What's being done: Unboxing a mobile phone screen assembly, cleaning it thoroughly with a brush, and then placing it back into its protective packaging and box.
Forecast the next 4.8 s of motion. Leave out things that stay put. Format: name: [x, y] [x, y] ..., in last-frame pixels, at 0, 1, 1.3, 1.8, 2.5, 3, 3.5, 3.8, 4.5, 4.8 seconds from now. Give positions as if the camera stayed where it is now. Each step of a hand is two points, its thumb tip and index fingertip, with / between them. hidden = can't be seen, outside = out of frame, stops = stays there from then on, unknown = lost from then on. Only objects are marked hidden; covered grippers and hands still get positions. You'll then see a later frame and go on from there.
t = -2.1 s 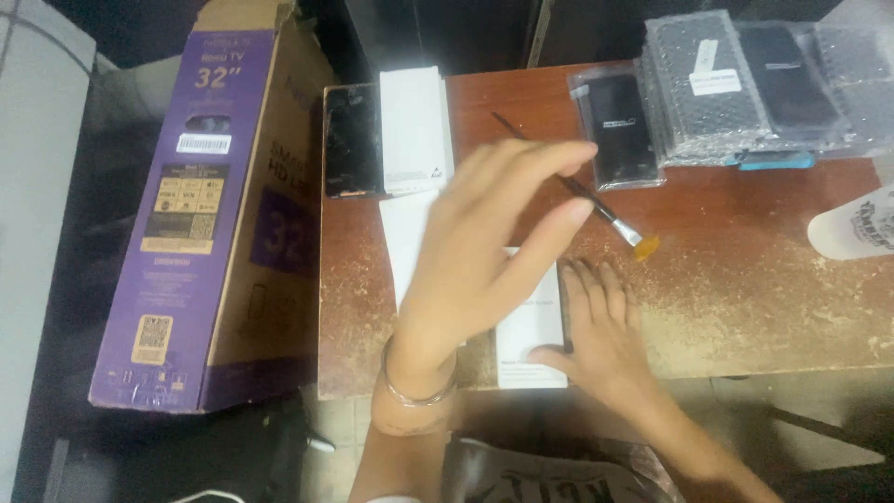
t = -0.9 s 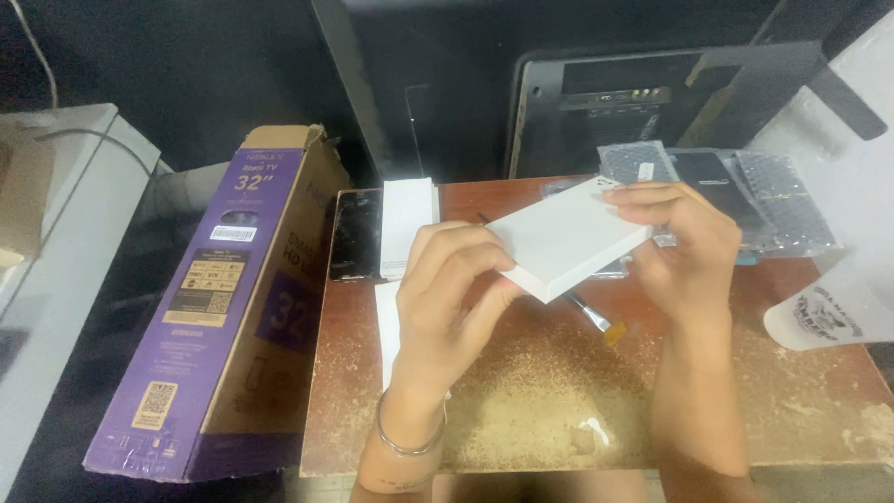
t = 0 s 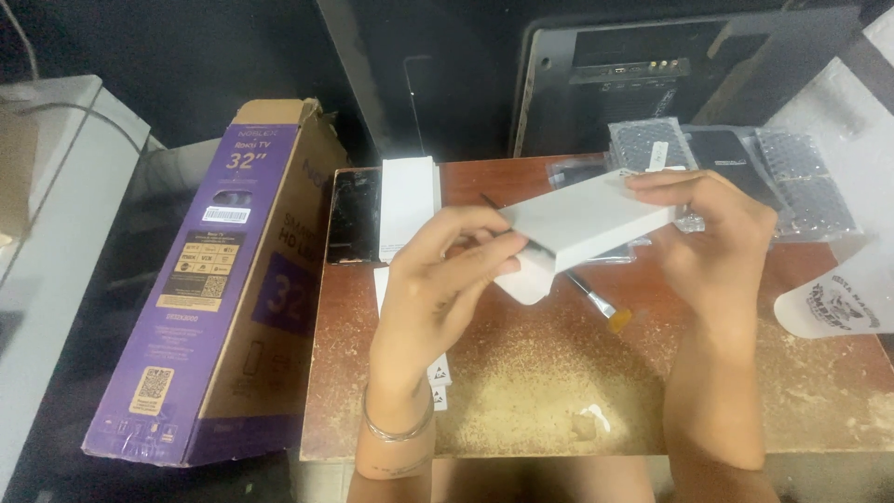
white cardboard screen box: [584, 224] [581, 210] [565, 213] [578, 209] [580, 225] [580, 239] [581, 245] [577, 227] [571, 239] [581, 249]
bubble wrap sleeve: hidden hidden hidden hidden hidden hidden hidden hidden [472, 233] [368, 238]
phone screen assembly: hidden hidden hidden hidden hidden hidden hidden hidden [472, 231] [383, 233]
left hand: [503, 255]/[527, 242] [513, 245]/[517, 223] [499, 242]/[507, 235] [503, 245]/[517, 236] [496, 231]/[504, 223] [492, 252]/[515, 255] [503, 273]/[533, 259] [531, 274]/[519, 251] [435, 226]/[406, 235] [300, 242]/[294, 251]
right hand: [666, 221]/[641, 202] [675, 211]/[640, 193] [646, 210]/[621, 196] [650, 213]/[623, 192] [604, 216]/[612, 208] [611, 214]/[613, 212] [613, 217]/[617, 214] [600, 206]/[612, 201] [617, 241]/[607, 222] [632, 253]/[630, 238]

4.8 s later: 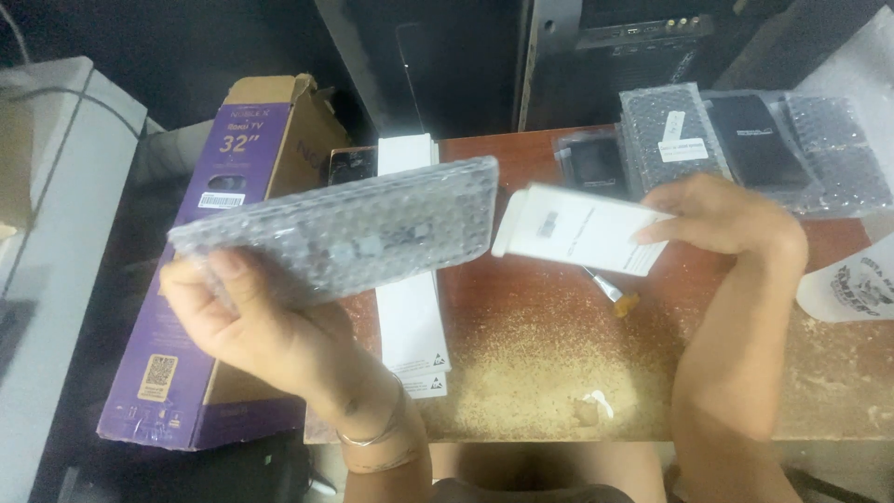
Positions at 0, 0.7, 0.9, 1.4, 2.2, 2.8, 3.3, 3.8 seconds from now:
white cardboard screen box: [583, 231] [541, 300] stops
bubble wrap sleeve: [342, 231] [511, 200] [535, 191] [527, 221] [545, 344] stops
phone screen assembly: [342, 233] [505, 203] [528, 194] [515, 222] [451, 248] [477, 237] [388, 223] [354, 245]
black-handled brush with yellow bristles: [594, 278] [594, 278] [594, 278] [594, 278] [594, 278] [594, 278] [580, 249] [682, 381]
left hand: [242, 249]/[244, 256] [389, 191]/[399, 199] [389, 187]/[424, 177] [390, 209]/[403, 244] [332, 209]/[351, 239] [492, 303]/[464, 155] [268, 255]/[392, 130] [247, 306]/[318, 157]
right hand: [634, 236]/[634, 219] [625, 199]/[637, 199] [651, 187]/[663, 192] [653, 207]/[663, 219] [613, 340]/[638, 309] [516, 331]/[570, 208] [602, 281]/[619, 283] [581, 338]/[590, 320]

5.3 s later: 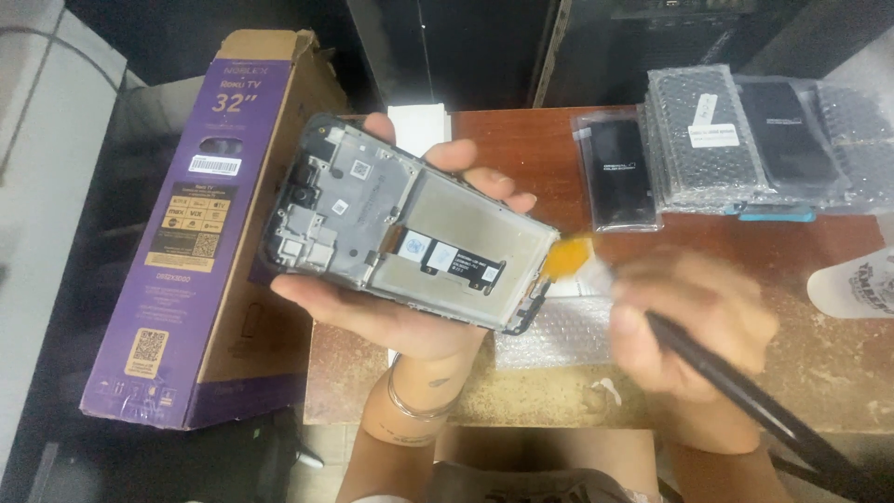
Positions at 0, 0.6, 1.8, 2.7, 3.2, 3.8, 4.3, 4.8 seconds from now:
phone screen assembly: [413, 224] [433, 214] [472, 262] [583, 236] [564, 220] [559, 206] [553, 213] [544, 206]
black-handled brush with yellow bristles: [726, 380] [727, 380] [720, 366] [760, 329] [737, 335] [738, 344] [756, 299] [745, 320]
left hand: [283, 286]/[379, 127] [305, 216]/[394, 113] [400, 367]/[486, 159] [515, 251]/[632, 237] [495, 251]/[634, 192] [488, 215]/[632, 178] [486, 234]/[603, 166] [474, 244]/[592, 149]
right hand: [611, 318]/[604, 302] [621, 329]/[622, 304] [601, 301]/[601, 287] [670, 296]/[675, 276] [639, 283]/[640, 265] [601, 314]/[598, 316] [652, 261]/[649, 242] [632, 260]/[633, 244]

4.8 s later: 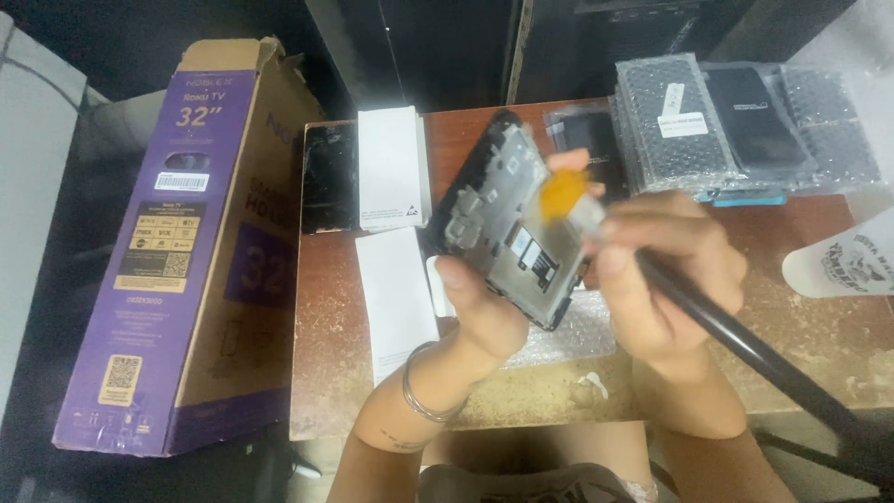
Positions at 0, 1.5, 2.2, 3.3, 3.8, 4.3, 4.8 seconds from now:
phone screen assembly: [511, 221] [623, 243] [637, 238] [635, 261] [665, 274] [664, 287] [607, 274]
black-handled brush with yellow bristles: [719, 328] [802, 358] [832, 381] [891, 328] outside outside [838, 382]
left hand: [441, 266]/[557, 157] [588, 352]/[632, 182] [596, 329]/[648, 180] [587, 311]/[667, 237] [617, 334]/[689, 225] [610, 329]/[691, 254] [540, 286]/[647, 284]
right hand: [604, 271]/[604, 254] [722, 319]/[701, 304] [742, 325]/[722, 296] [805, 289]/[796, 270] [829, 334]/[816, 304] [853, 351]/[842, 309] [738, 318]/[725, 289]

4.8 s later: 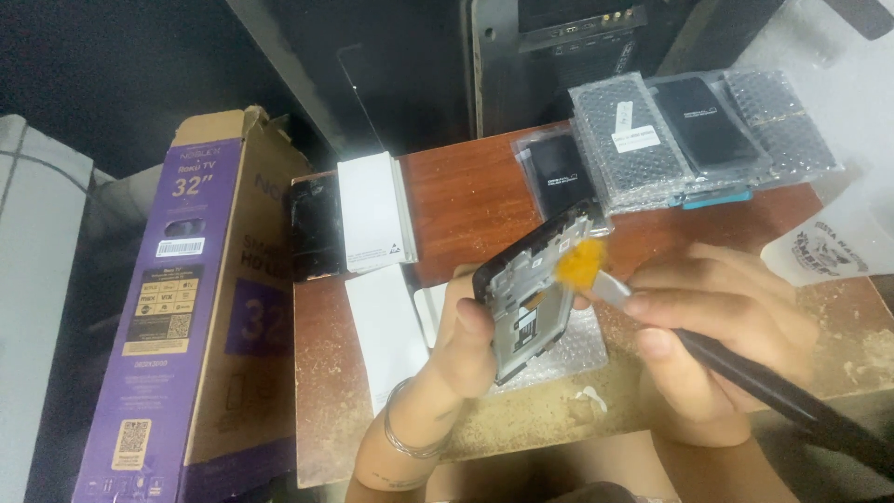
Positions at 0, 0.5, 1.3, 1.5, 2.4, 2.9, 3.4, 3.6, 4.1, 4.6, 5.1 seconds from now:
phone screen assembly: [535, 293] [541, 277] [426, 247] [409, 248] [419, 198] [354, 208] [351, 257] [365, 259] [540, 264] [597, 323] [594, 339]
black-handled brush with yellow bristles: [740, 370] [746, 315] [672, 328] [669, 361] [565, 324] [644, 359] [612, 380] [620, 393] [737, 379] outside outside
left hand: [465, 311]/[583, 297] [492, 324]/[573, 233] [321, 271]/[430, 165] [296, 278]/[388, 169] [330, 199]/[358, 170] [274, 255]/[356, 140] [305, 348]/[390, 191] [320, 351]/[429, 205] [501, 370]/[559, 224] [581, 401]/[602, 263] [565, 415]/[599, 273]
right hand: [651, 321]/[641, 296] [666, 289]/[661, 266] [533, 309]/[533, 313] [530, 320]/[522, 319] [505, 246]/[541, 229] [577, 308]/[560, 280] [539, 323]/[536, 317] [532, 335]/[531, 336] [693, 364]/[663, 329] outside/[831, 372] outside/[828, 316]

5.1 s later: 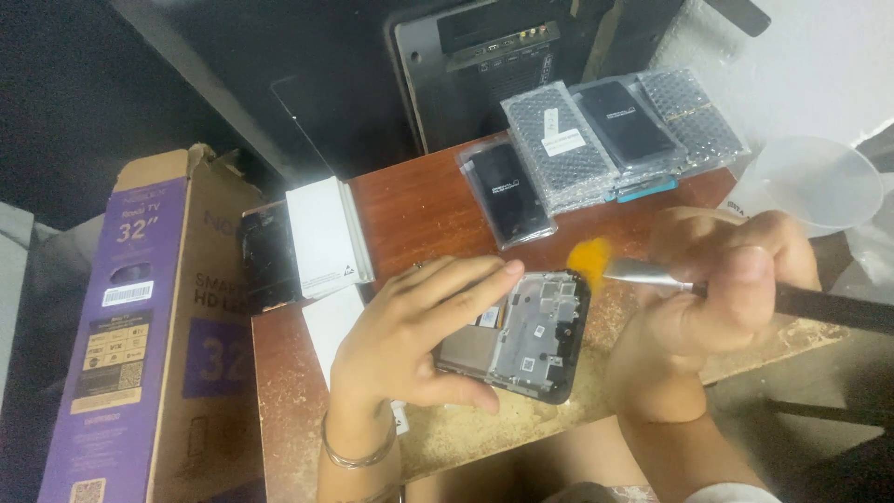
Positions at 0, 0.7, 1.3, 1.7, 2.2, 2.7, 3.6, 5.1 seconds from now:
phone screen assembly: [514, 335] [493, 283] [487, 277] [475, 337] [493, 347] [495, 347] [476, 304] [434, 281]
black-handled brush with yellow bristles: [768, 296] [621, 368] [621, 341] [638, 316] [643, 326] [624, 264] [644, 367] [589, 340]
left hand: [496, 412]/[512, 273] [445, 295]/[529, 320] [451, 270]/[523, 298] [456, 296]/[507, 331] [485, 307]/[529, 334] [484, 307]/[526, 338] [457, 279]/[507, 309] [409, 259]/[465, 314]
right hand: [750, 253]/[706, 286] [574, 325]/[569, 300] [543, 289]/[544, 280] [517, 287]/[522, 297] [494, 318]/[508, 331] [492, 288]/[500, 303] [494, 312]/[507, 330] [498, 274]/[496, 268]

